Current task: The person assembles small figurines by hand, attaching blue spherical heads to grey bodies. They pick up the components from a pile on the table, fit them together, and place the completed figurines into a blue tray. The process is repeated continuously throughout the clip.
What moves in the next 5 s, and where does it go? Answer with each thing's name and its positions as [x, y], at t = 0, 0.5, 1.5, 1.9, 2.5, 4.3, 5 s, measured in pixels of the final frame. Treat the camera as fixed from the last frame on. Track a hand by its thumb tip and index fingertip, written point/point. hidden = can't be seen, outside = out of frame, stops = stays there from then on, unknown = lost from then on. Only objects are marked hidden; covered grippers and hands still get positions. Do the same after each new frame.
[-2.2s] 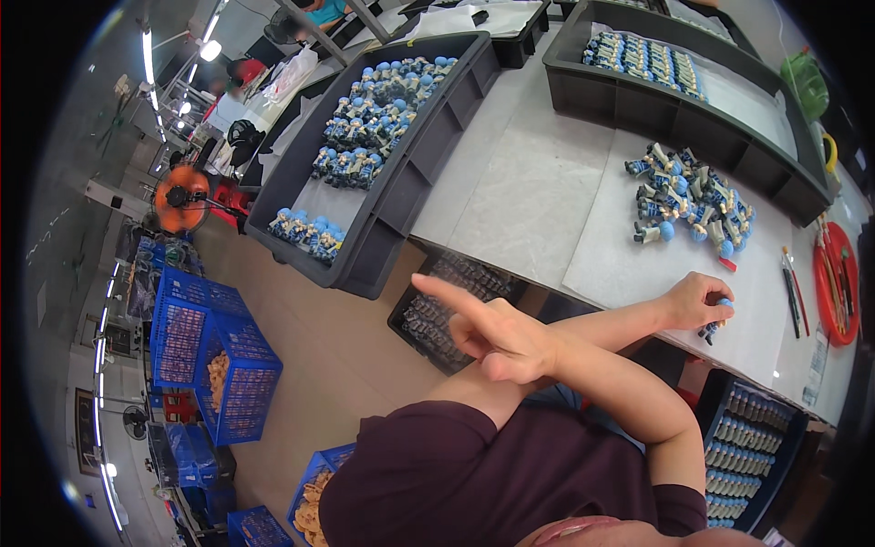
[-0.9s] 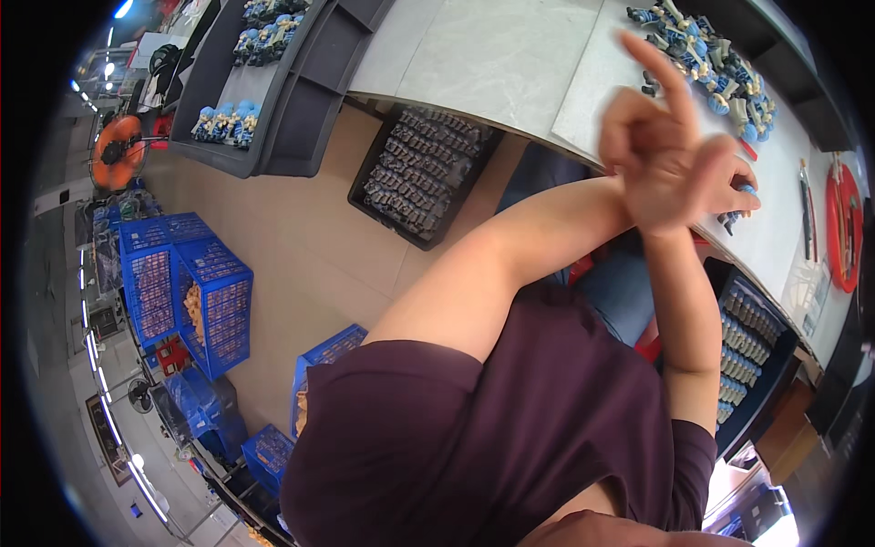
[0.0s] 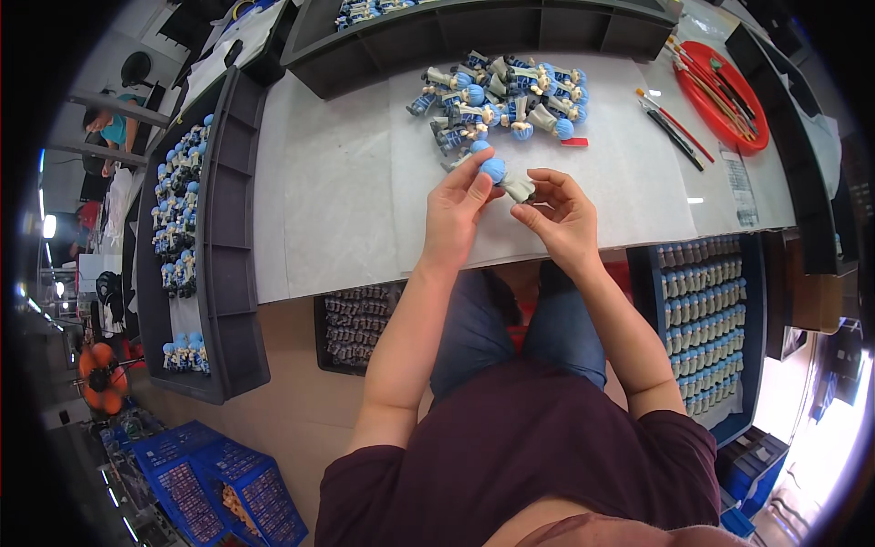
blue-haired figurine: [507, 179] [506, 185] [491, 188] [722, 281] [711, 425] [712, 391] [734, 385]
left hand: [484, 172]/[490, 149] [484, 176]/[489, 152] [478, 187]/[490, 164] [491, 194]/[499, 170] [478, 183]/[483, 166] [466, 181]/[470, 164] [466, 183]/[469, 167]
right hand: [517, 207]/[529, 173] [513, 215]/[527, 178] [510, 214]/[519, 185] [722, 300]/[732, 294] [708, 427]/[718, 425] [709, 400]/[714, 388] [736, 390]/[741, 385]

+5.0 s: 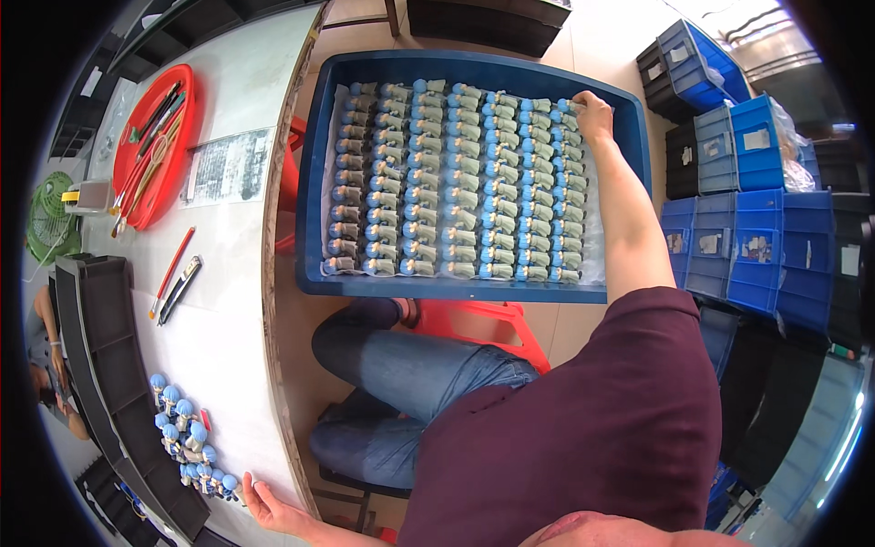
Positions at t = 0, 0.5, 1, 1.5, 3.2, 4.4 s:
blue-haired figurine: [195, 436] [195, 436] [195, 436] [195, 436] [268, 465] [260, 455]
small red and grey block: [206, 420] [206, 420] [206, 420] [206, 420] [188, 326] [187, 336]
right hand: [578, 108]/[575, 100] [572, 106]/[564, 95] [591, 118]/[590, 109] [556, 85]/[561, 78] [185, 317]/[181, 306] [270, 484]/[255, 465]

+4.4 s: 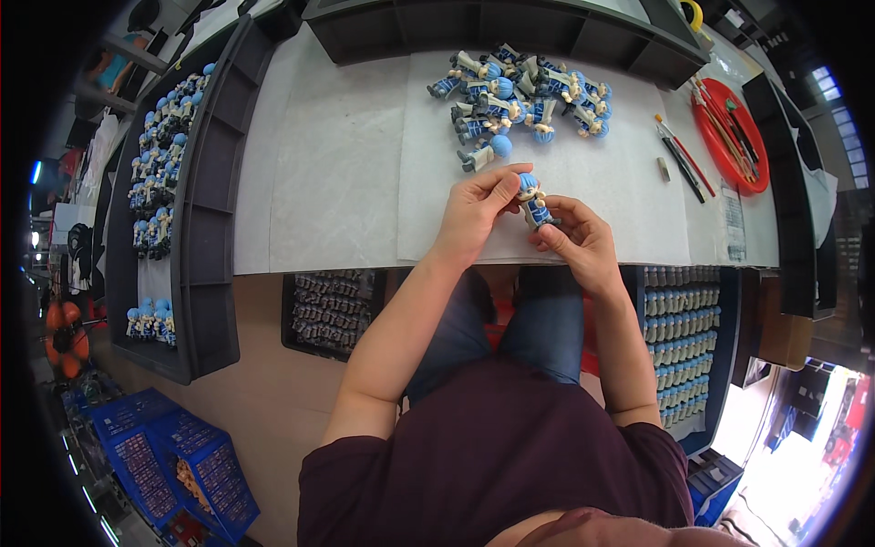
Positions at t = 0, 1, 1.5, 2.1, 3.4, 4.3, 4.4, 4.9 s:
blue-haired figurine: [535, 202] [540, 198] [542, 197] [535, 205] [614, 451] hidden hidden hidden
blue-haired figurine: [485, 152] [485, 152] [485, 152] [485, 152] [485, 152] [485, 152] [485, 152] [534, 183]
left hand: [512, 175]/[530, 168] [521, 200]/[527, 161] [523, 196]/[531, 169] [521, 202]/[531, 174] [483, 172]/[488, 157] [520, 229]/[531, 218] [494, 199]/[497, 180] [520, 202]/[525, 188]
right hand: [543, 227]/[542, 200] [555, 220]/[572, 181] [553, 222]/[572, 181] [544, 234]/[573, 184] [610, 460]/[618, 450] [659, 420]/[667, 412] [682, 377]/[689, 367] [549, 215]/[548, 178]

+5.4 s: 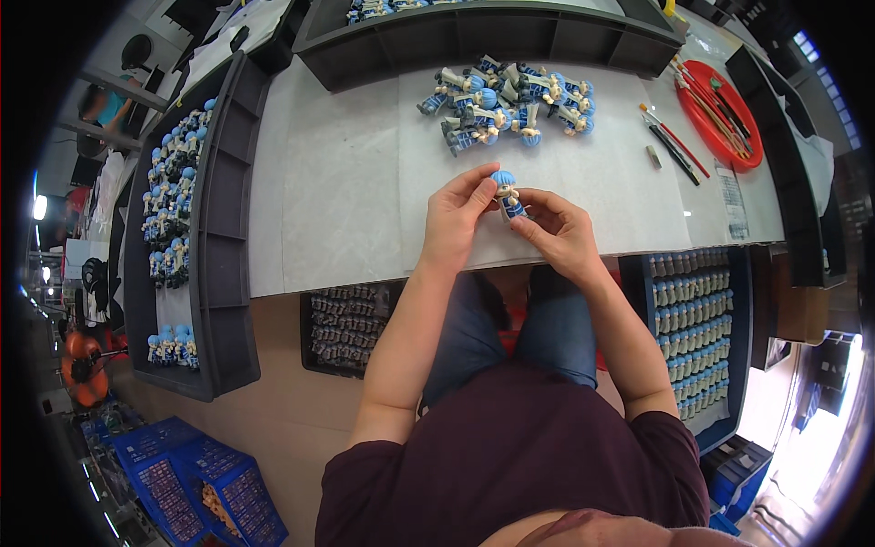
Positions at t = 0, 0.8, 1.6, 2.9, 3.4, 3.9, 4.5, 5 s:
right hand: [516, 222]/[515, 192] [521, 232]/[521, 194] [522, 231]/[522, 193] [518, 237]/[520, 206] [520, 234]/[521, 205] [517, 239]/[520, 208] [519, 234]/[530, 196] [519, 231]/[530, 190]

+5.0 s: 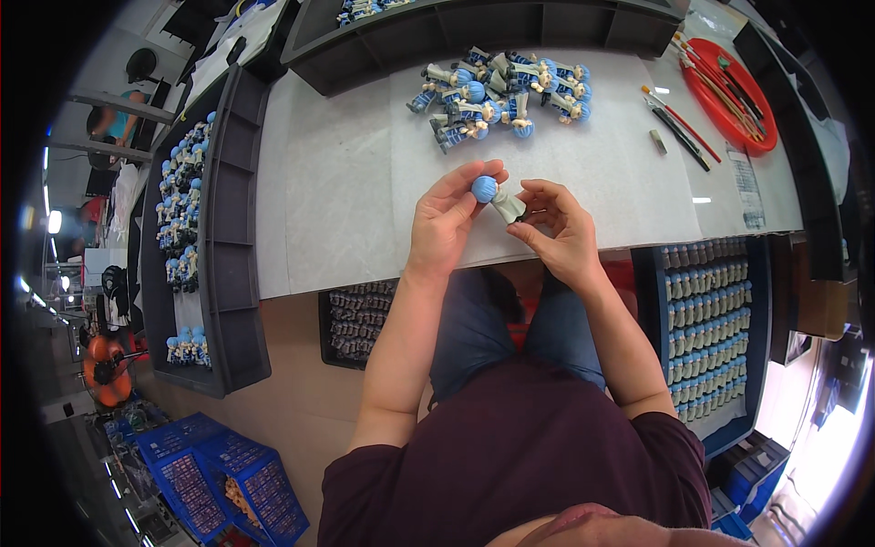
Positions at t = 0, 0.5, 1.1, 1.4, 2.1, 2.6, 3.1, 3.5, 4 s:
blue-haired figurine: [498, 198] [503, 205] [508, 201] [506, 200] [506, 203] [510, 203] [517, 208] [513, 208] [510, 204]
left hand: [474, 194]/[479, 160] [485, 188]/[492, 171] [496, 196]/[500, 167] [494, 191]/[503, 167] [496, 190]/[506, 168] [502, 198]/[507, 170] [510, 220]/[513, 176] [508, 223]/[508, 179] [503, 216]/[504, 174]
right hand: [513, 227]/[523, 183] [512, 231]/[516, 196] [517, 222]/[516, 198] [513, 226]/[514, 200] [508, 232]/[515, 203] [518, 214]/[525, 190] [522, 217]/[531, 187] [524, 218]/[534, 202] [526, 217]/[547, 189]

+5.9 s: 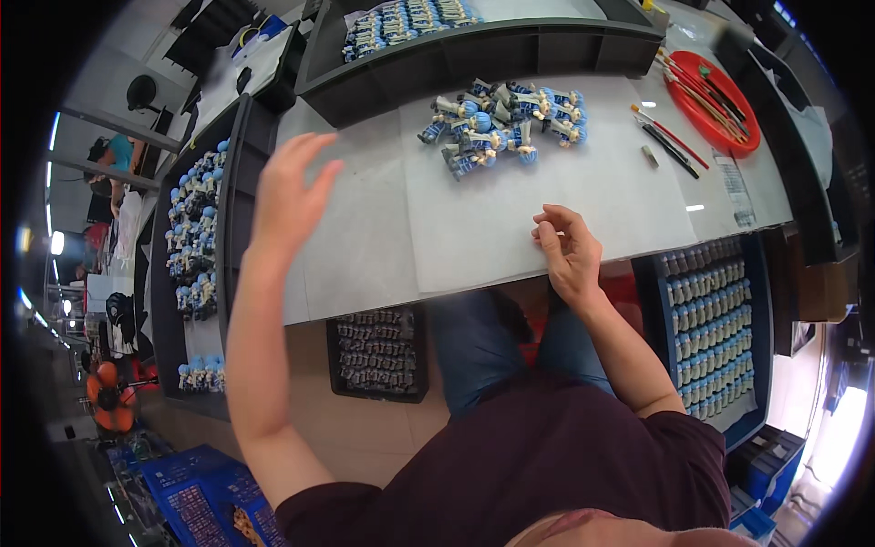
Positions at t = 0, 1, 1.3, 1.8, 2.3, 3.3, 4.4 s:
blue-haired figurine: hidden [512, 212] [512, 214] [512, 215] [513, 216] [512, 218] [694, 436]
left hand: [332, 163]/[325, 136] [493, 196]/[499, 187] [492, 201]/[498, 193] [490, 202]/[497, 192] [492, 200]/[498, 190] [493, 213]/[496, 190] [445, 195]/[457, 187]
right hand: [542, 225]/[545, 209] [532, 231]/[526, 218] [536, 231]/[528, 221] [537, 232]/[529, 221] [535, 232]/[536, 207] [529, 238]/[541, 200] [695, 443]/[701, 435]

